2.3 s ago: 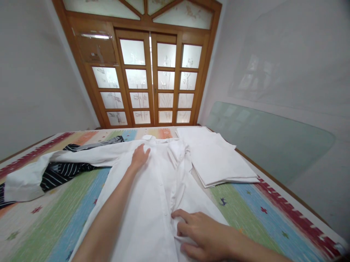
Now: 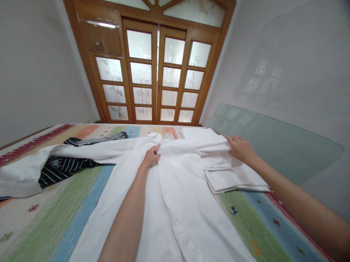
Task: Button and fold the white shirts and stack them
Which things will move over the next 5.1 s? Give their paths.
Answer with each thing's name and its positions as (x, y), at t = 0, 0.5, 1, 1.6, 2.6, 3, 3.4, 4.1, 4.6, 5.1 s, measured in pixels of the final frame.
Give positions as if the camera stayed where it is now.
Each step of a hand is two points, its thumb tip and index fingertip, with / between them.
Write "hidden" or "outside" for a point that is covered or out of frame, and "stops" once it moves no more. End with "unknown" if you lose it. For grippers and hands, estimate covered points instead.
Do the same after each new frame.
white long-sleeved button-up shirt: (160, 182) (161, 182) (161, 181) (160, 182) (160, 178) (158, 176) stops
left hand: (157, 156)/(160, 145) (157, 156)/(160, 145) (165, 154)/(167, 147) (165, 155)/(166, 148) (164, 155)/(166, 149) stops
right hand: (230, 149)/(225, 139) (266, 131)/(267, 127) (249, 145)/(248, 138) (226, 149)/(228, 153) (196, 135)/(194, 136) (171, 139)/(167, 138) (171, 137)/(172, 138) (165, 136)/(163, 135) (148, 137)/(146, 136) (152, 136)/(147, 133)

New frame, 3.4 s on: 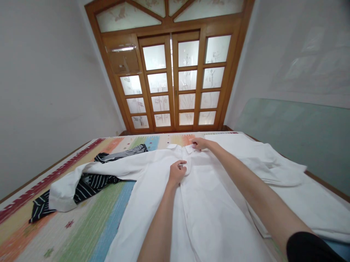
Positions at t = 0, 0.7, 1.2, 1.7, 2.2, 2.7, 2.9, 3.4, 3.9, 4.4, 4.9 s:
white long-sleeved button-up shirt: (182, 194) (184, 193) (182, 192) (182, 193) (183, 193) (183, 194) (183, 194) (183, 193) (182, 196) (184, 201) (186, 210)
left hand: (184, 169)/(187, 163) (185, 167)/(188, 164) (185, 167)/(189, 165) (185, 167)/(189, 165) (184, 168)/(183, 160) (186, 168)/(182, 160) (185, 168)/(181, 159) (185, 168)/(185, 162) (182, 166)/(183, 162) (183, 167)/(186, 166) (188, 179)/(187, 172)
right hand: (193, 148)/(194, 149) (185, 146)/(183, 145) (167, 148)/(166, 146) (171, 147)/(167, 143) (186, 149)/(182, 150) (182, 148)/(180, 148) (181, 151)/(179, 151) (180, 150)/(179, 149) (192, 149)/(187, 148) (231, 211)/(223, 206) (258, 249)/(259, 249)

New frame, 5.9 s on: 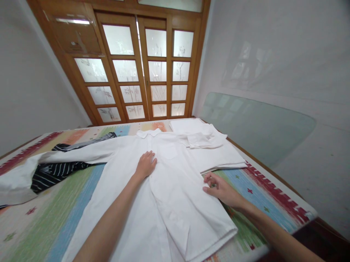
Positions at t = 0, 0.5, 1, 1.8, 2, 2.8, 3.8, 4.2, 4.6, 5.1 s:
right hand: (202, 188)/(205, 185) (210, 206)/(207, 201) (215, 214)/(211, 208) (223, 239)/(211, 213) (229, 228)/(217, 221) unknown

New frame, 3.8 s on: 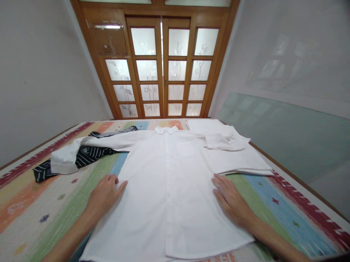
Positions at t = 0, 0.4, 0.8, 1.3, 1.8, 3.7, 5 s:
left hand: (124, 180)/(118, 184) (119, 184)/(113, 189) (124, 179)/(118, 182) (121, 188)/(115, 181) (113, 216)/(114, 194) (131, 150)/(129, 150) (165, 148)/(164, 147)
right hand: (215, 191)/(210, 180) (221, 188)/(219, 180) (220, 187)/(224, 190) (225, 184)/(230, 188) (231, 200)/(229, 189) unknown

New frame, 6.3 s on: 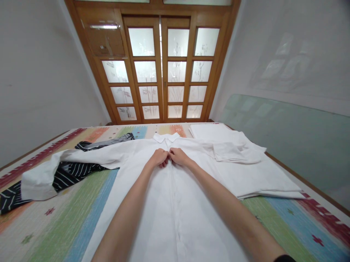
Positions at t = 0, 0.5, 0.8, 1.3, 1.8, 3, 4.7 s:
white long-sleeved button-up shirt: (172, 184) (171, 179) (171, 176) stops
left hand: (167, 154)/(168, 161) (166, 151)/(167, 155) (166, 150)/(167, 154) (166, 151)/(167, 153) (165, 150)/(167, 151) (164, 142)/(166, 144) (168, 138)/(164, 140)
right hand: (170, 154)/(169, 157) (170, 150)/(168, 154) (166, 141)/(166, 142) (165, 138)/(167, 140) (168, 139)/(168, 142) (169, 138)/(169, 140) (169, 137)/(169, 139)

